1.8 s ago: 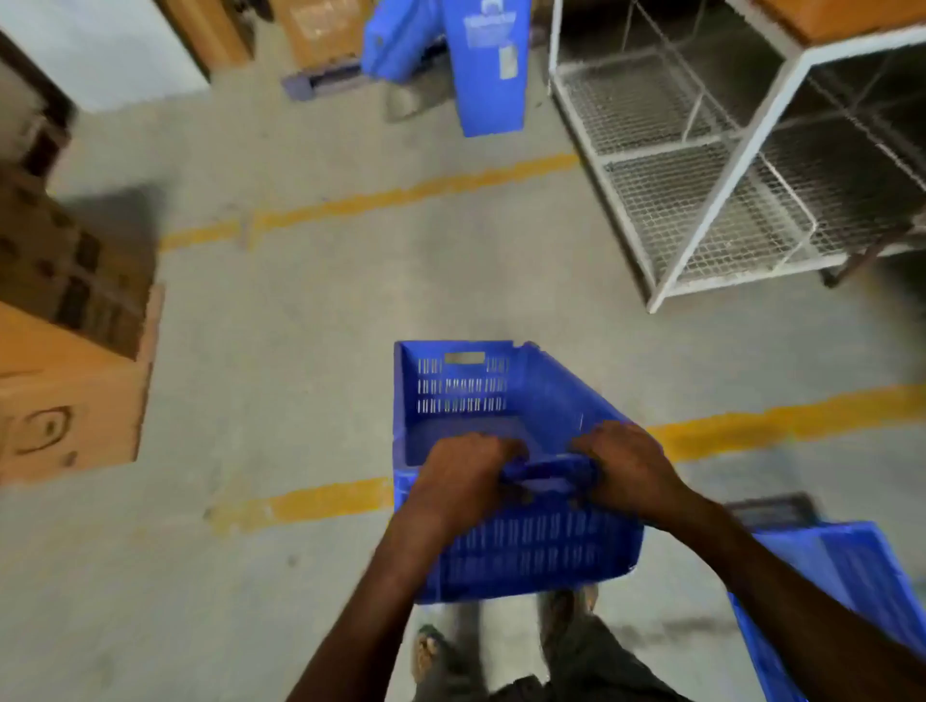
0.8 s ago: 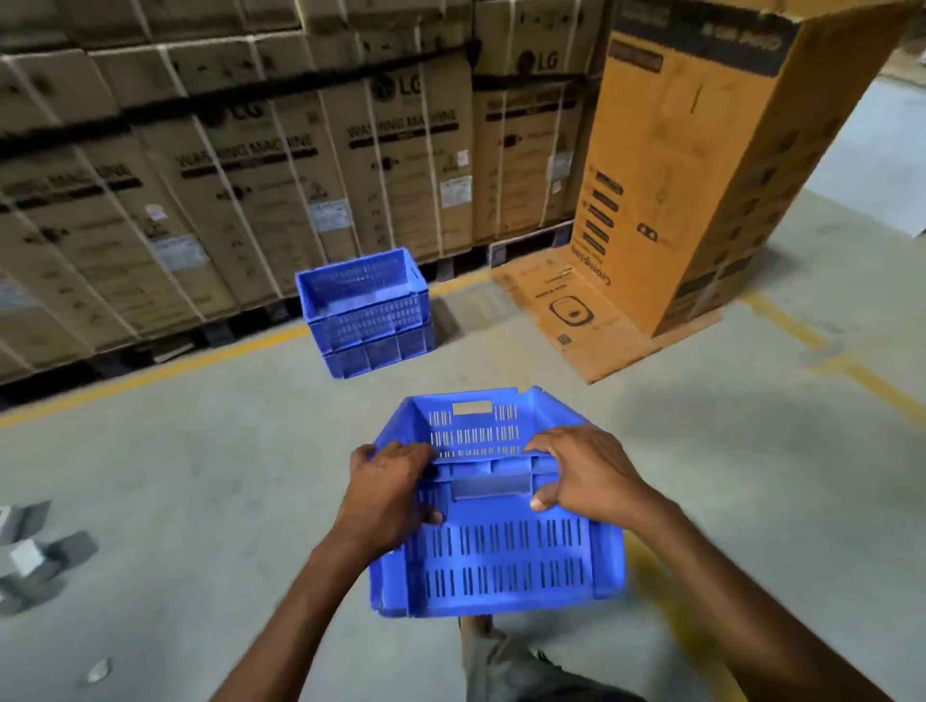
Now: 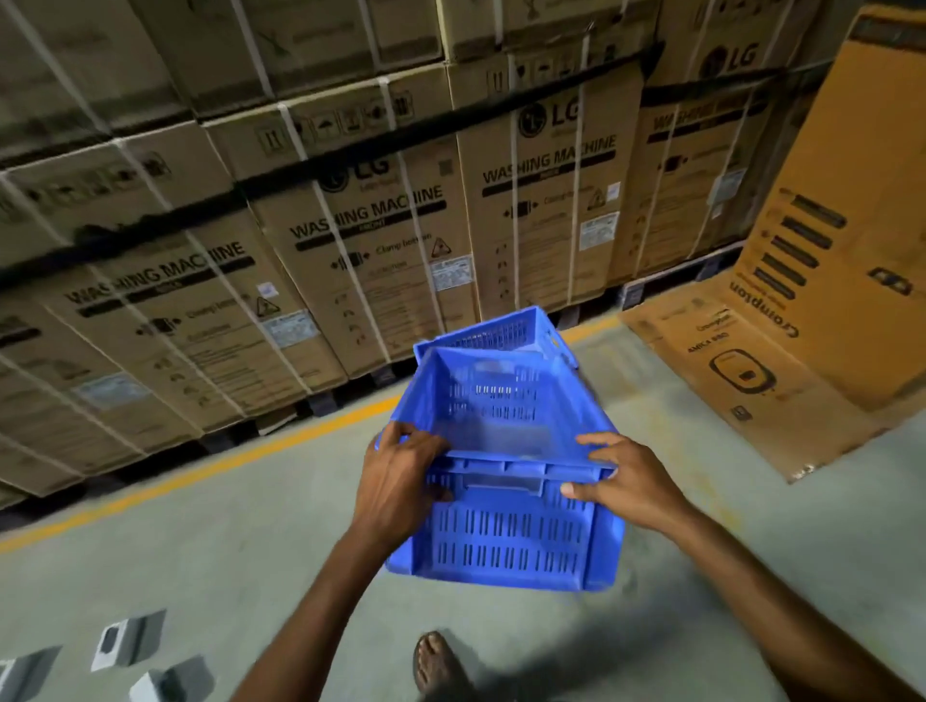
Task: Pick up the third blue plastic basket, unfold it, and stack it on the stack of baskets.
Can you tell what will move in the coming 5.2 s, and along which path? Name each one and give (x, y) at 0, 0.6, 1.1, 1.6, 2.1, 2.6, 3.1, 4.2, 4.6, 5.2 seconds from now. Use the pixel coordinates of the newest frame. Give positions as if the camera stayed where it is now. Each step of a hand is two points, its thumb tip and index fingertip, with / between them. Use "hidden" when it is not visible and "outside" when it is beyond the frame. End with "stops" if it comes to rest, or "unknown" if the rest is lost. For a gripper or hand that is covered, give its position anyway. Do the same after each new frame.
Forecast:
blue plastic basket with solid bottom: (503, 463) (398, 313) (406, 271) (417, 297) (412, 318) (407, 315) (405, 317) (407, 326) (403, 330) (401, 341)
left hand: (449, 509)/(447, 459) (391, 292)/(382, 321) (400, 295)/(390, 291) (417, 314)/(413, 296) (418, 333)/(415, 317) (397, 316)/(400, 321) (404, 311)/(406, 317) (401, 313)/(406, 316) (396, 315)/(400, 317) (403, 331)/(411, 328)
right hand: (562, 493)/(581, 474) (435, 366)/(453, 367) (441, 313)/(472, 314) (437, 350)/(440, 332) (445, 369)/(444, 351) (415, 359)/(421, 355) (421, 360)/(423, 355) (421, 360)/(422, 355) (418, 361)/(422, 356) (423, 378)/(431, 373)

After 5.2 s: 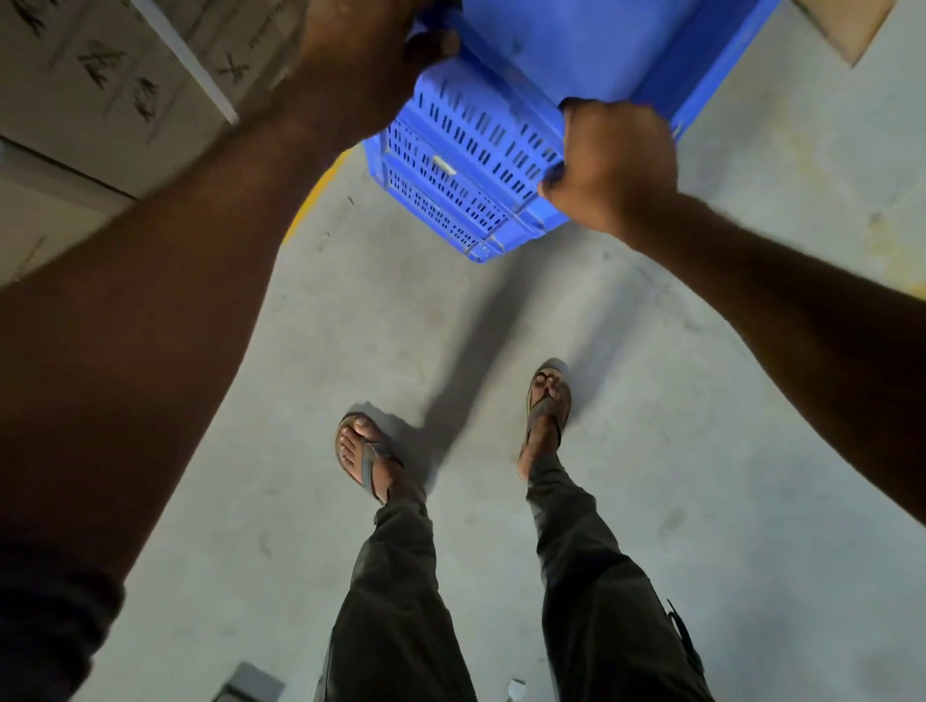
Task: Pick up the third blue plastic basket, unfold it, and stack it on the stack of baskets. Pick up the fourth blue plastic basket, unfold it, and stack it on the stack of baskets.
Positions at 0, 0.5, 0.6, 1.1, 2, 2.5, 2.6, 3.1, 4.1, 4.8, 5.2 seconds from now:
blue plastic basket with solid bottom: (572, 72) outside outside outside outside (647, 40) (651, 25) outside stops
left hand: (445, 11)/outside (500, 52)/(474, 8) (603, 68)/(552, 82) (642, 141)/(623, 131) (726, 148)/(718, 130) (645, 131)/(629, 144) (657, 138)/(635, 136) outside outside outside outside
right hand: (558, 169)/(572, 140) (635, 162)/(619, 130) (736, 127)/(701, 66) outside (815, 17)/outside (702, 26)/(727, 38) (706, 31)/(727, 43) outside outside outside outside

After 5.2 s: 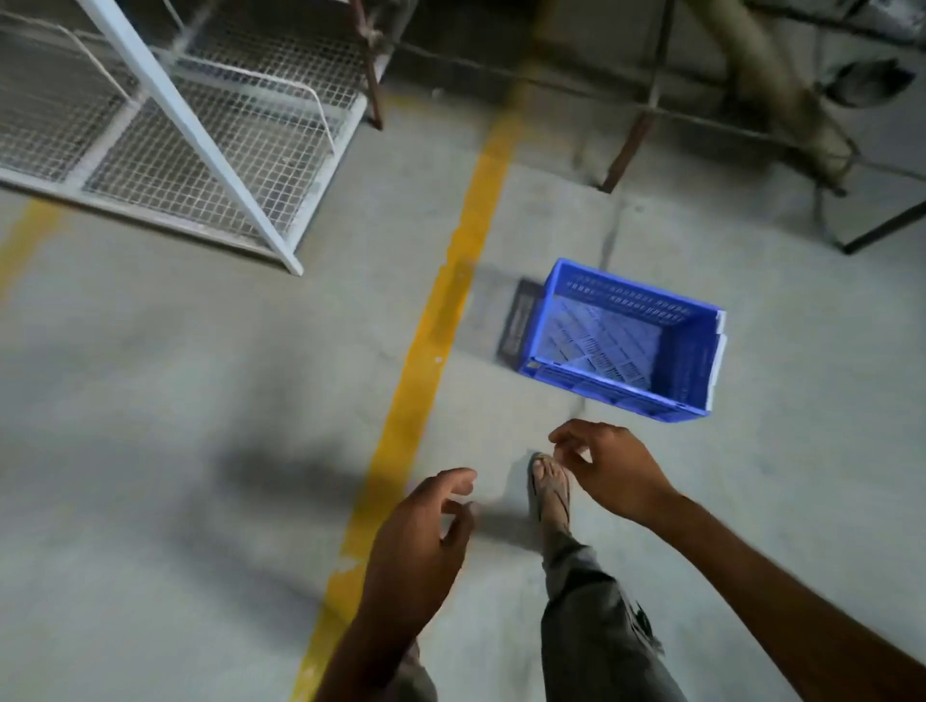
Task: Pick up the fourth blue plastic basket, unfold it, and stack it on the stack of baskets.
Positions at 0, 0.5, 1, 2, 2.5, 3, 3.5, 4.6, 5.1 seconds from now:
blue plastic basket with slotted bottom and white-edged rim: (622, 342) (622, 330) (609, 353) outside hidden hidden hidden hidden hidden
left hand: (472, 507)/(477, 478) (546, 359)/(544, 347) (529, 359)/(523, 345) unknown
right hand: (560, 454)/(551, 445) (549, 373)/(556, 359) (594, 373)/(574, 368) outside unknown

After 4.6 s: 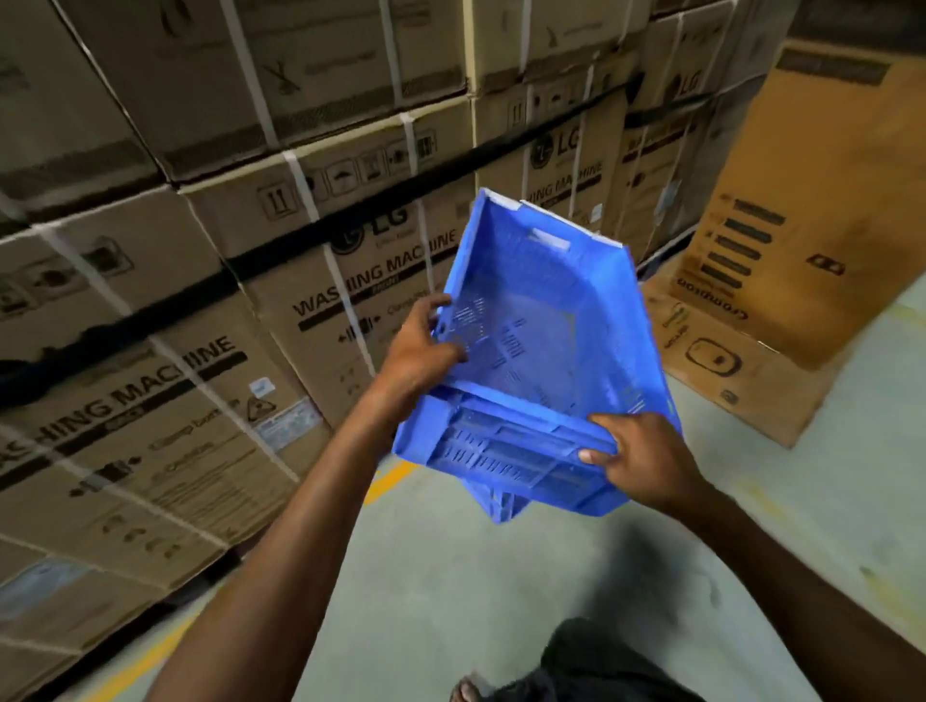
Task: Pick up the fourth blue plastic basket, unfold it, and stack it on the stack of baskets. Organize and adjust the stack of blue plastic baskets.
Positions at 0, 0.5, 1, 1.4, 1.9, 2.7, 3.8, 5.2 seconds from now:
blue plastic basket with slotted bottom and white-edged rim: (535, 355) (553, 310) (518, 325) (526, 325) (523, 336) (498, 372) (524, 350) (525, 345)
left hand: (461, 354)/(458, 304) (468, 299)/(467, 286) (435, 324)/(439, 310) (444, 320)/(451, 309) (445, 334)/(451, 325) (431, 356)/(443, 346) (452, 402)/(457, 399) (453, 440)/(456, 435)
right hand: (585, 452)/(594, 436) (543, 372)/(545, 351) (482, 381)/(486, 373) (480, 384)/(484, 379) (478, 404)/(482, 403) (478, 414)/(495, 397) (495, 457)/(493, 437) (492, 490)/(491, 473)

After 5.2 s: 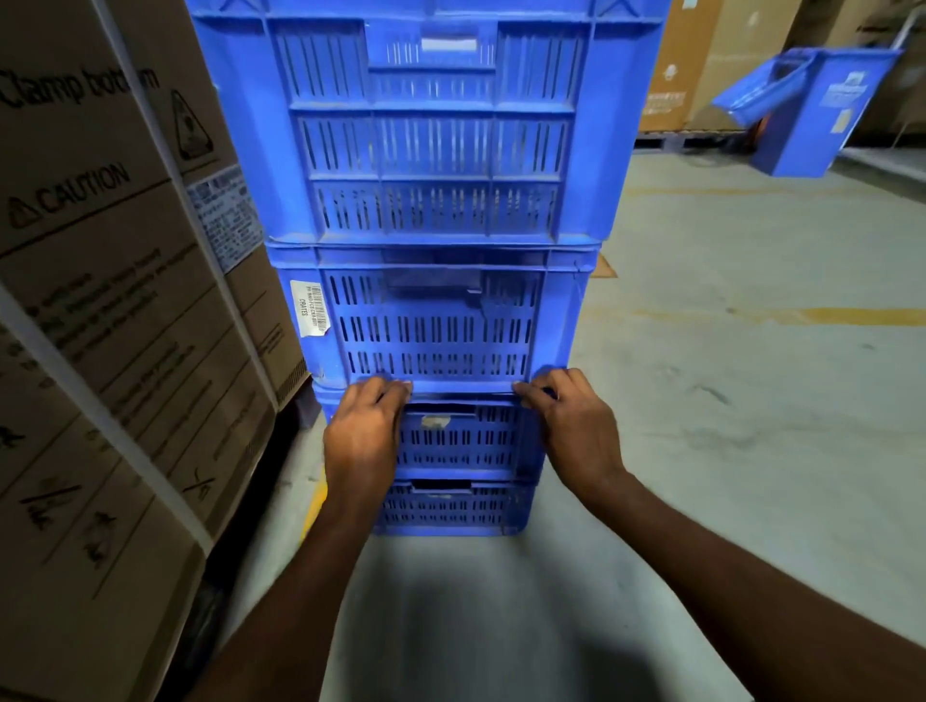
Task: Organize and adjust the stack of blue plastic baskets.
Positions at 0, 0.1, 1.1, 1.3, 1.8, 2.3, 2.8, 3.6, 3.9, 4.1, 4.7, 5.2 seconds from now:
left hand: (403, 403)/(401, 390) (409, 398)/(402, 395) (475, 255)/(480, 237) (460, 285)/(473, 251) (417, 401)/(421, 380) (421, 401)/(421, 378) (401, 499)/(411, 468) (475, 491)/(458, 491) (491, 489)/(482, 476) (484, 483)/(486, 478) (523, 442)/(525, 434) outside
right hand: (547, 419)/(528, 385) (540, 411)/(526, 386) (604, 245)/(592, 230) (587, 316)/(575, 277) (548, 387)/(534, 375) (529, 397)/(529, 377) (514, 500)/(503, 468) (530, 487)/(554, 464) (525, 482)/(536, 465) (532, 480)/(538, 471) (578, 458)/(565, 435) (656, 91)/(635, 102)

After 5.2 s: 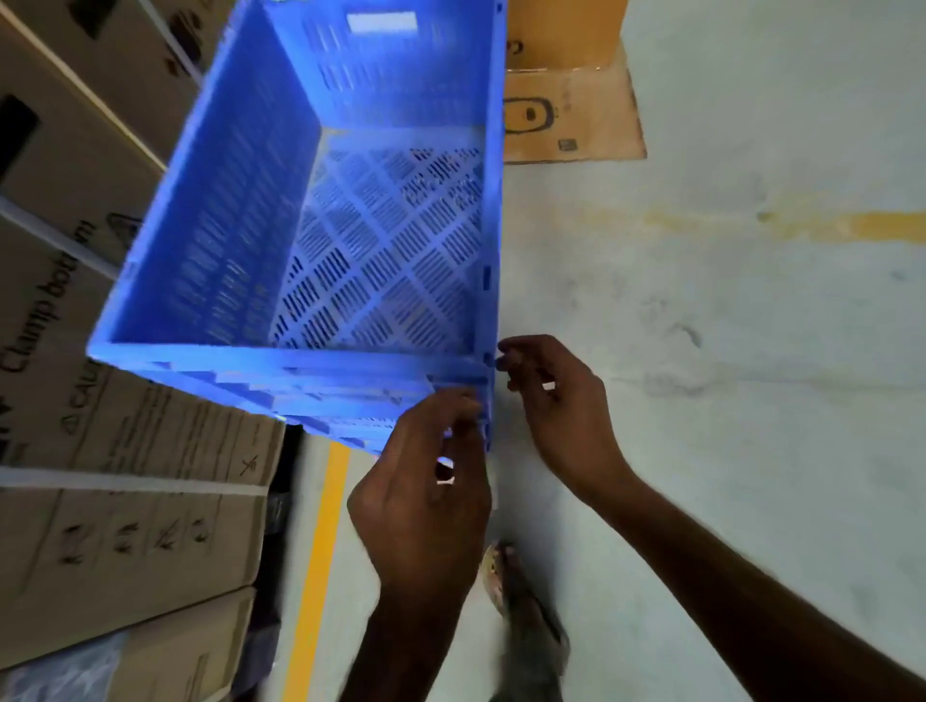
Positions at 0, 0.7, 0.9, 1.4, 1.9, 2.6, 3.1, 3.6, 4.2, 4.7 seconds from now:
left hand: (458, 417)/(471, 406) (449, 304)/(445, 317) (516, 365)/(491, 387) (488, 409)/(475, 404) (490, 408)/(483, 410) (490, 415)/(487, 418) (501, 417)/(487, 421) (500, 437)/(489, 430) (496, 443)/(479, 435) (504, 451)/(494, 446)
right hand: (519, 355)/(504, 354) (507, 280)/(496, 260) (516, 295)/(499, 289) (488, 337)/(477, 337) (492, 335)/(486, 339) (490, 334)/(480, 344) (494, 335)/(485, 341) (489, 372)/(481, 380) (490, 370)/(486, 378) (502, 398)/(495, 400)

